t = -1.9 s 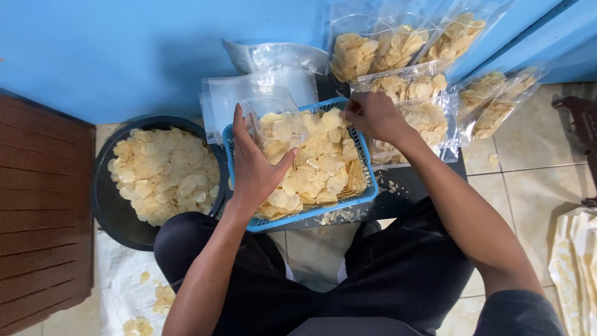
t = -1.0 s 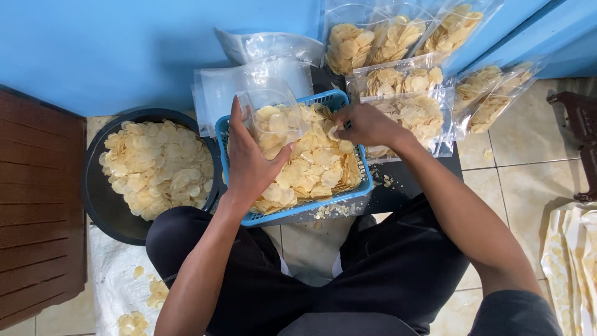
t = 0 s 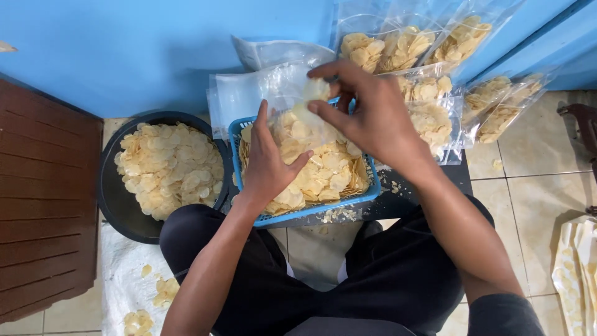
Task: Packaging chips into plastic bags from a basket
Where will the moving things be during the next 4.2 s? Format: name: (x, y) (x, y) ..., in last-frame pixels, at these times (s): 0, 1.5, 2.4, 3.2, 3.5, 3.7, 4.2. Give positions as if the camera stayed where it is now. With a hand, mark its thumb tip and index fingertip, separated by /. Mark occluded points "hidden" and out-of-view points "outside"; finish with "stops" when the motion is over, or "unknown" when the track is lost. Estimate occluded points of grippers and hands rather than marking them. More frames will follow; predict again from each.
clear plastic bag with chips: (293, 129) (290, 125) (298, 126) (305, 125) (310, 128) (297, 128) (283, 125)
pale yellow chip: hidden (342, 118) (323, 92) hidden hidden hidden hidden
left hand: (310, 155)/(263, 105) (300, 154)/(257, 104) (304, 156)/(262, 108) (303, 158)/(263, 110) (318, 167)/(270, 108) (299, 154)/(256, 104) (295, 151)/(256, 110)
right hand: (314, 108)/(313, 78) (351, 122)/(353, 118) (331, 94)/(336, 89) (349, 93)/(343, 90) (341, 105)/(338, 103) (344, 101)/(339, 91) (327, 127)/(322, 126)

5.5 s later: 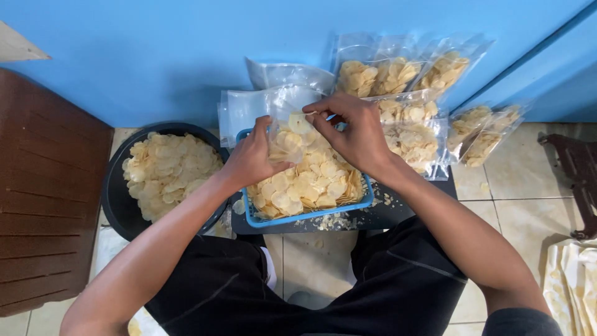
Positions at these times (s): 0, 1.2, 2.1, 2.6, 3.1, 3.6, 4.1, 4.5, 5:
clear plastic bag with chips: (290, 138) (286, 121) (294, 129) (299, 134) stops
pale yellow chip: hidden hidden (336, 144) (317, 110) hidden hidden hidden hidden hidden
left hand: (289, 164)/(270, 120) (295, 156)/(260, 96) (292, 158)/(273, 100) (295, 163)/(280, 102) stops
right hand: (314, 115)/(307, 108) (331, 110)/(322, 83) (346, 150)/(348, 146) (333, 121)/(337, 123) (339, 117)/(333, 113) (325, 157)/(325, 154) (335, 143)/(332, 138) (334, 159)/(335, 160) (332, 169)/(327, 164)

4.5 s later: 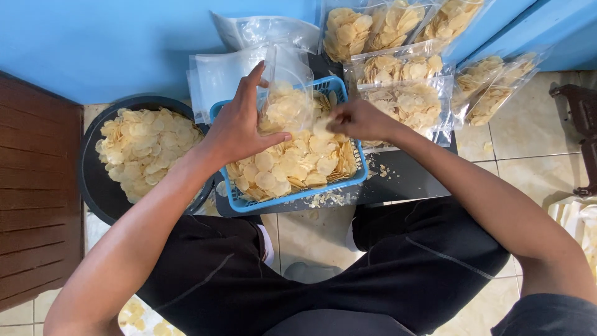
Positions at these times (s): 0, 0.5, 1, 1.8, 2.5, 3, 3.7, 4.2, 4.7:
pale yellow chip: (323, 129) (324, 141) (325, 141) (307, 88) hidden hidden hidden hidden hidden
pale yellow chip: hidden hidden hidden hidden hidden (346, 118) (316, 79) hidden hidden
left hand: (287, 137)/(260, 64) (286, 137)/(260, 64) (285, 137)/(260, 65) (290, 139)/(271, 69) (289, 138)/(266, 66) (288, 137)/(264, 65) (290, 140)/(272, 68) stops
right hand: (330, 130)/(332, 130) (329, 141)/(323, 135) (330, 145)/(321, 134) (323, 82)/(321, 59) (327, 138)/(321, 122) (342, 127)/(344, 122) (319, 88)/(323, 60) (347, 77)/(345, 81) (345, 144)/(343, 144)

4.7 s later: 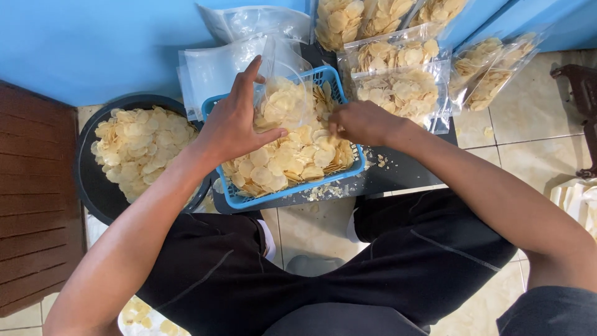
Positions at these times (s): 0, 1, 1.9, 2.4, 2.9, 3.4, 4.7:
clear plastic bag with chips: (285, 95) (292, 97) (298, 100) (297, 100) (272, 92) (263, 97) (290, 108)
left hand: (281, 132)/(256, 59) (284, 132)/(264, 60) (286, 129)/(271, 62) (289, 133)/(273, 59) (276, 124)/(235, 54) (270, 130)/(244, 71) (279, 138)/(263, 75)
right hand: (340, 136)/(338, 135) (320, 71)/(321, 60) (302, 97)/(296, 84) (321, 100)/(302, 104) (339, 66)/(335, 65) (326, 151)/(317, 143) (324, 75)/(330, 69)

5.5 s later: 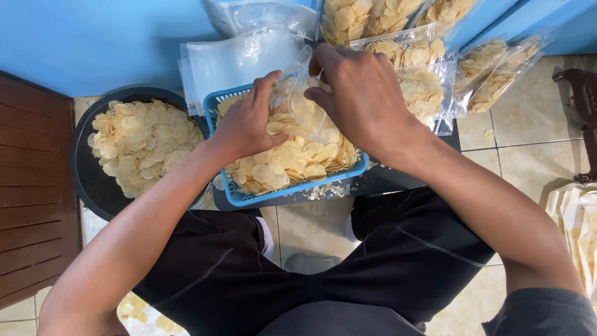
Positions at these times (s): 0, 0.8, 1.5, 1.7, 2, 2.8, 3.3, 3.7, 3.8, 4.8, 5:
clear plastic bag with chips: (298, 105) (285, 92) (285, 93) (284, 92) (284, 93) (297, 102) (297, 106) (290, 93) (289, 92) (299, 99) (297, 102)
pale yellow chip: hidden hidden hidden hidden hidden hidden hidden hidden hidden (330, 69) (305, 94)
left hand: (286, 135)/(276, 72) (282, 129)/(265, 68) (281, 128)/(265, 68) (280, 129)/(263, 68) (280, 128)/(265, 68) (285, 134)/(271, 72) (287, 135)/(273, 72) (284, 130)/(264, 68) (283, 130)/(263, 68) (287, 132)/(270, 68) (288, 133)/(272, 69)
right hand: (314, 93)/(321, 70) (345, 114)/(338, 109) (326, 147)/(323, 142) (326, 147)/(322, 143) (323, 150)/(320, 144) (329, 75)/(333, 73) (304, 107)/(310, 98) (337, 91)/(333, 90) (338, 117)/(333, 120) (343, 67)/(354, 51) (322, 98)/(326, 80)

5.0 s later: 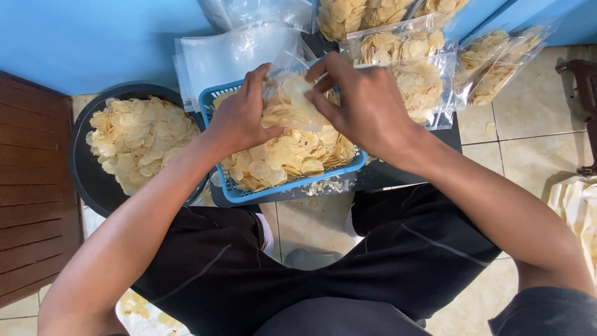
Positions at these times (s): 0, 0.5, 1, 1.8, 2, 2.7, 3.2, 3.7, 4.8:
clear plastic bag with chips: (292, 97) (294, 92) (289, 78) (219, 76) (221, 78) (272, 107) (266, 105) (276, 106) (286, 104)
pale yellow chip: hidden hidden hidden hidden hidden hidden (337, 129) (327, 105) hidden
left hand: (284, 129)/(266, 65) (285, 131)/(264, 64) (300, 133)/(262, 60) (257, 115)/(227, 72) (257, 119)/(228, 72) (272, 142)/(255, 91) (276, 139)/(253, 92) (273, 142)/(256, 94) (279, 141)/(255, 90)
right hand: (316, 92)/(320, 74) (311, 114)/(313, 94) (295, 90)/(288, 86) (311, 167)/(278, 139) (306, 168)/(282, 150) (348, 118)/(325, 99) (348, 128)/(345, 119) (337, 108)/(341, 106) (310, 71)/(303, 58)

